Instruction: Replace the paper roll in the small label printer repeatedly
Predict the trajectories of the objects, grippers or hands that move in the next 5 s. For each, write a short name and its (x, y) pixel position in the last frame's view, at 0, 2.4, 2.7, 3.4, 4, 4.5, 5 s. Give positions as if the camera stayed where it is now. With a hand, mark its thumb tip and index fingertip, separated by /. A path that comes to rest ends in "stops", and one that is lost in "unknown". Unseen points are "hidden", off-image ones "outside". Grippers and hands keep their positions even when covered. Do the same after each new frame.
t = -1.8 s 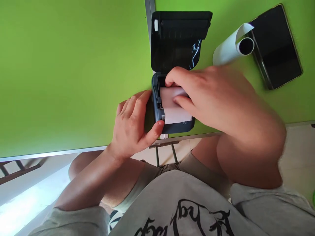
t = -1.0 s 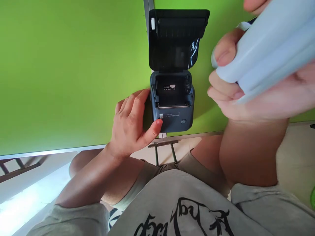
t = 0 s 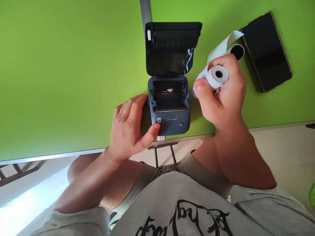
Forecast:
white paper roll with narrow core: (210, 79) (202, 83) stops
white paper roll with wide black core: (226, 52) hidden (173, 89) (167, 101) (171, 104) (172, 103) (174, 118)
left hand: (161, 127)/(154, 96) (161, 127)/(154, 97) (160, 127)/(154, 97) (161, 131)/(157, 95) (163, 136)/(168, 116) stops

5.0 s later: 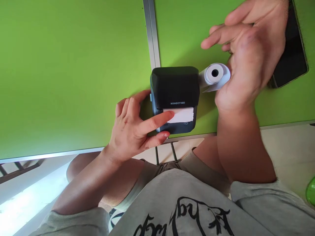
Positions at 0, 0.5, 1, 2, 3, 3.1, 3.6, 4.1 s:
left hand: (166, 133)/(172, 110) (172, 137)/(171, 101) (171, 131)/(170, 102) (174, 136)/(155, 87) (173, 138)/(156, 86) (173, 139)/(158, 87) (173, 137)/(157, 90) (175, 136)/(154, 91)

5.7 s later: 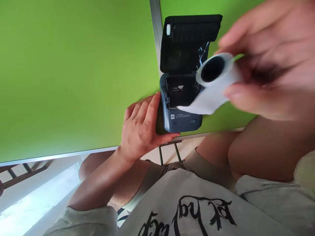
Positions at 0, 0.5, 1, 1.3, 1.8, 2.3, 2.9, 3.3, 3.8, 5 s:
white paper roll with narrow core: (216, 81) (216, 81) (216, 81) (216, 81) (217, 80) (212, 84) (213, 85) (211, 81) hidden (184, 100)
white paper roll with wide black core: (219, 77) (270, 38) (234, 54) (237, 55) stops
left hand: (181, 133)/(162, 94) (182, 136)/(162, 92) (182, 135)/(161, 91) (182, 134)/(160, 92) (181, 133)/(161, 91) (182, 134)/(161, 91) (182, 135)/(160, 92) (182, 134)/(159, 92) (181, 134)/(163, 91) (180, 136)/(178, 101)
right hand: (216, 85)/(204, 46) (251, 44)/(259, 42) (213, 68)/(236, 40) (239, 80)/(243, 57) (210, 87)/(214, 82) (205, 92)/(201, 73) (207, 95)/(203, 77) (207, 95)/(200, 75) unknown

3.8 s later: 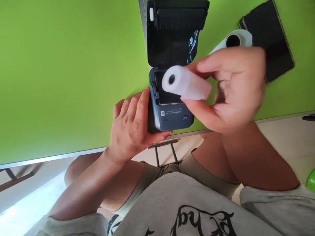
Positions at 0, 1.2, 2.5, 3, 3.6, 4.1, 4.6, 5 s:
white paper roll with narrow core: hidden (175, 96) (177, 110) stops
left hand: (174, 133)/(153, 87) (173, 134)/(168, 97) (170, 133)/(171, 103) (172, 132)/(165, 95) (174, 134)/(155, 83) (174, 135)/(154, 86) (174, 134)/(152, 84) (173, 135)/(153, 82)

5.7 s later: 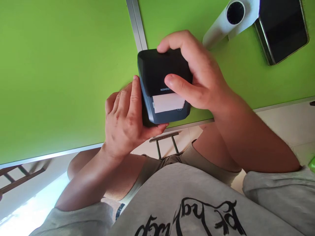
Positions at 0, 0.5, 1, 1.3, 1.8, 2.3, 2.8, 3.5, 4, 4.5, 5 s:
white paper roll with narrow core: (168, 102) (168, 102) (168, 102) (168, 102) (168, 102) (168, 102) (168, 102) (168, 102) (165, 77) (166, 79) (233, 63)
left hand: (171, 130)/(141, 74) (168, 126)/(143, 77) (168, 127)/(142, 79) stops
right hand: (163, 80)/(157, 61) (165, 79)/(157, 58) (174, 73)/(163, 47) (182, 65)/(165, 46) (179, 75)/(170, 54) (171, 92)/(177, 59) (188, 46)/(188, 62) (177, 49)/(168, 56) (172, 77)/(166, 71) (169, 81)/(166, 73) (223, 77)/(209, 67)

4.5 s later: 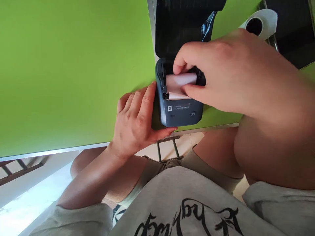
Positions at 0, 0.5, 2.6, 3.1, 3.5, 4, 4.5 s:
white paper roll with narrow core: (181, 83) (261, 74) (226, 77) stops
white paper roll with wide black core: (253, 26) (253, 26) (246, 42) (230, 52) (214, 62) (188, 78) (186, 74)
right hand: (182, 85)/(180, 77) (251, 87)/(230, 75) (236, 55)/(236, 32) unknown

